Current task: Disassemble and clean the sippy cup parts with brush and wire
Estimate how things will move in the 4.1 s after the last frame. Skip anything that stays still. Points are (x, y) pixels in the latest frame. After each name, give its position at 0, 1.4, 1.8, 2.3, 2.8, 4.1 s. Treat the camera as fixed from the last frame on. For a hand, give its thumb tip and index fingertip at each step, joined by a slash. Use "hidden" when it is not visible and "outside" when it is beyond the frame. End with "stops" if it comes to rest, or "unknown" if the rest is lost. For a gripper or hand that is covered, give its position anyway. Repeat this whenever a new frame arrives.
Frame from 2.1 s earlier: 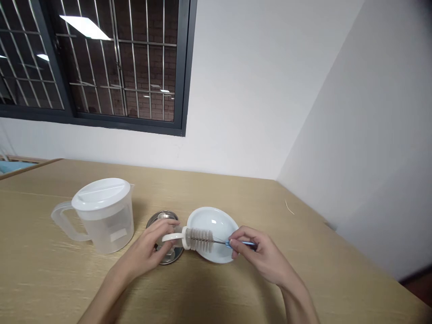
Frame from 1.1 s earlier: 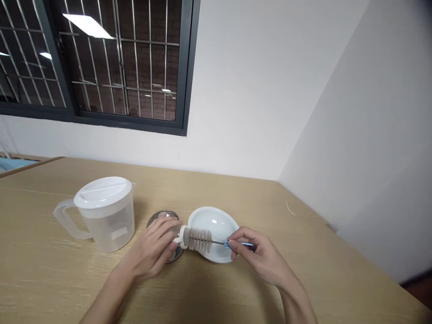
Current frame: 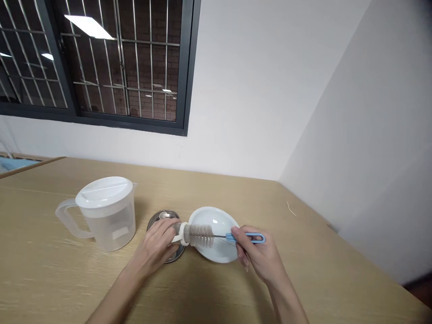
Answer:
clear sippy cup with white handles: (173, 234) (171, 236) (159, 224) (170, 234) stops
bottle brush with white bristles: (203, 235) (202, 240) (190, 227) (199, 235) stops
blue plastic brush handle: (246, 238) (248, 245) (272, 250) (258, 238) (254, 241) (245, 235)
left hand: (175, 240)/(179, 238) (171, 241)/(181, 232) (163, 232)/(169, 223) (170, 241)/(179, 228) stops
right hand: (233, 228)/(241, 253) (231, 242)/(235, 256) (252, 240)/(248, 243) (248, 236)/(239, 234) (242, 240)/(235, 238) (234, 228)/(240, 247)

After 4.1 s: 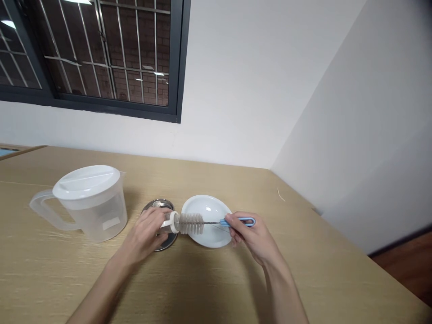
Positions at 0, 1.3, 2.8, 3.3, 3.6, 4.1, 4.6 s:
clear sippy cup with white handles: (165, 222) (168, 225) (164, 223) (163, 222) (165, 223) (158, 217) (154, 220)
bottle brush with white bristles: (194, 223) (187, 225) (180, 225) (178, 225) (181, 226) (180, 224) (176, 223)
blue plastic brush handle: (238, 221) (218, 223) (202, 230) (200, 231) (198, 227) (208, 233) (199, 227)
left hand: (163, 228)/(172, 219) (170, 229)/(172, 227) (157, 226)/(166, 224) (161, 224)/(168, 220) (156, 228)/(166, 224) (159, 221)/(159, 222) (149, 226)/(161, 215)
right hand: (227, 215)/(233, 233) (205, 218)/(208, 233) (201, 228)/(197, 234) (197, 229)/(193, 236) (198, 228)/(198, 234) (200, 228)/(202, 242) (200, 227)/(196, 225)

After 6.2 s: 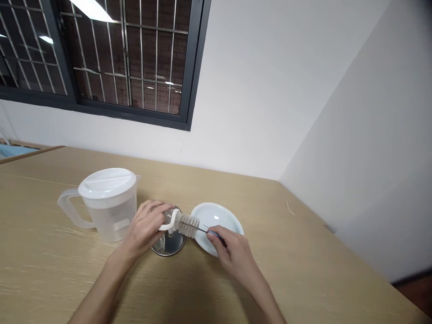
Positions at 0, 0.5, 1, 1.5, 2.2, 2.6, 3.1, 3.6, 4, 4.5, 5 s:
clear sippy cup with white handles: (167, 220) (165, 222) (170, 223) (170, 222) (171, 225) (172, 229) (173, 223) (173, 223) (173, 223) (171, 231) (172, 222)
bottle brush with white bristles: (190, 226) (188, 227) (195, 225) (196, 224) (199, 226) (199, 228) (199, 225) (198, 226) (199, 224) (200, 230) (197, 225)
blue plastic brush handle: (215, 236) (210, 234) (219, 228) (219, 228) (222, 229) (223, 228) (222, 228) (221, 228) (222, 228) (223, 230) (220, 228)
left hand: (166, 221)/(166, 226) (162, 229)/(169, 218) (165, 230)/(176, 219) (164, 229)/(176, 219) (167, 231)/(179, 219) (167, 235)/(180, 220) (167, 231)/(178, 218) (164, 229)/(177, 220) (167, 232)/(177, 220) (166, 241)/(178, 226) (166, 230)/(176, 218)
right hand: (212, 234)/(208, 238) (211, 233)/(211, 236) (220, 229)/(217, 231) (222, 228)/(217, 231) (224, 229)/(219, 232) (226, 228)/(220, 231) (225, 227)/(220, 230) (224, 228)/(219, 231) (224, 228)/(221, 232) (227, 229)/(222, 233) (222, 228)/(219, 233)

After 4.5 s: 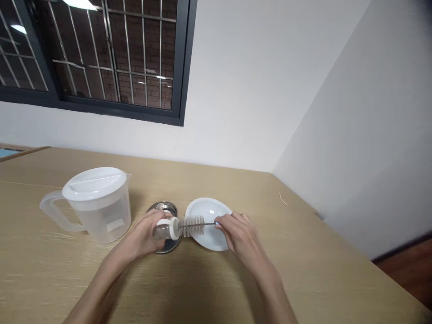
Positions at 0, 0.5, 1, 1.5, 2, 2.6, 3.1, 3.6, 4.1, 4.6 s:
clear sippy cup with white handles: (165, 229) (166, 219) (166, 226) (168, 229) (167, 221) (181, 225) (181, 234) (150, 215) (161, 219) (163, 221)
bottle brush with white bristles: (195, 226) (191, 221) (195, 224) (196, 226) (194, 222) (209, 227) (208, 233) (165, 195) (179, 202) (189, 217)
blue plastic brush handle: (218, 224) (214, 223) (219, 224) (220, 224) (217, 224) (238, 220) (256, 219) (247, 216) (237, 213) (235, 213)
left hand: (161, 239)/(172, 224) (161, 228)/(170, 215) (161, 231)/(173, 216) (159, 233)/(177, 222) (162, 229)/(171, 217) (175, 234)/(190, 223) (178, 245)/(189, 224) (164, 220)/(154, 211) (169, 225)/(164, 214) (161, 228)/(171, 213)
right hand: (221, 223)/(216, 227) (217, 223)/(214, 227) (222, 223)/(217, 227) (222, 224)/(218, 230) (220, 224)/(217, 229) (237, 222)/(233, 224) (246, 220)/(244, 216) unknown

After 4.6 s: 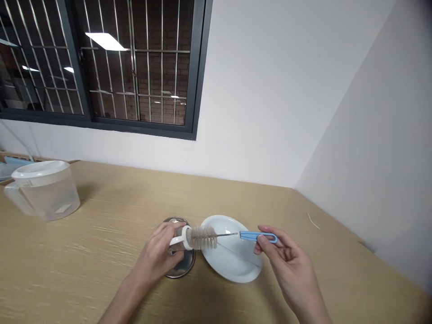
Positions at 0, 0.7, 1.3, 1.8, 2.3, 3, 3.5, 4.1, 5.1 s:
bottle brush with white bristles: (205, 237) (206, 239) (207, 239) (208, 243) (207, 242) (205, 242) (202, 244) (196, 244) (193, 244)
blue plastic brush handle: (258, 237) (256, 237) (255, 239) (258, 248) (257, 245) (255, 247) (243, 252) (231, 250) (219, 251)
left hand: (174, 247)/(185, 232) (175, 248)/(187, 233) (175, 247)/(186, 233) (177, 247)/(188, 234) (179, 245)/(188, 233) (177, 244)/(185, 234) (177, 243)/(185, 230) (171, 246)/(183, 235) (165, 249)/(180, 233)
right hand: (259, 237)/(259, 229) (258, 235)/(257, 223) (258, 238)/(254, 227) (263, 233)/(254, 240) (259, 235)/(252, 238) (257, 242)/(247, 238) (237, 248)/(230, 249) (233, 252)/(228, 248) (227, 255)/(215, 247)

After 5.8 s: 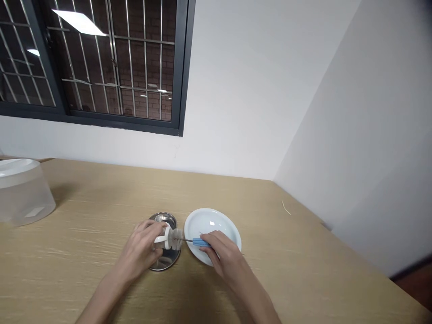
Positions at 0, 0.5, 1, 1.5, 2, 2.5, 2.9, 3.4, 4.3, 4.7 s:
clear sippy cup with white handles: (160, 237) (166, 241) (169, 243) (170, 244) (170, 245) (170, 243) (163, 235) (164, 237) (168, 240) (178, 263)
bottle brush with white bristles: (178, 239) (184, 244) (187, 246) (188, 248) (187, 250) (189, 248) (187, 243) (191, 242) (195, 250) (213, 262)
blue plastic brush handle: (202, 242) (204, 249) (204, 251) (204, 254) (204, 256) hidden hidden hidden hidden hidden
left hand: (153, 244)/(169, 230) (156, 246)/(173, 234) (158, 248)/(175, 238) (158, 250)/(176, 240) (157, 249)/(177, 238) (159, 246)/(176, 235) (158, 240)/(166, 231) (158, 242)/(169, 235) (162, 249)/(173, 233) (173, 263)/(188, 253)
right hand: (207, 246)/(199, 243) (199, 251)/(198, 239) (197, 254)/(195, 243) (201, 257)/(193, 248) (199, 256)/(200, 258) (206, 252)/(208, 262) (206, 249)/(208, 259) (212, 246)/(215, 258) (226, 260)/(222, 271) (238, 258)/(244, 274)

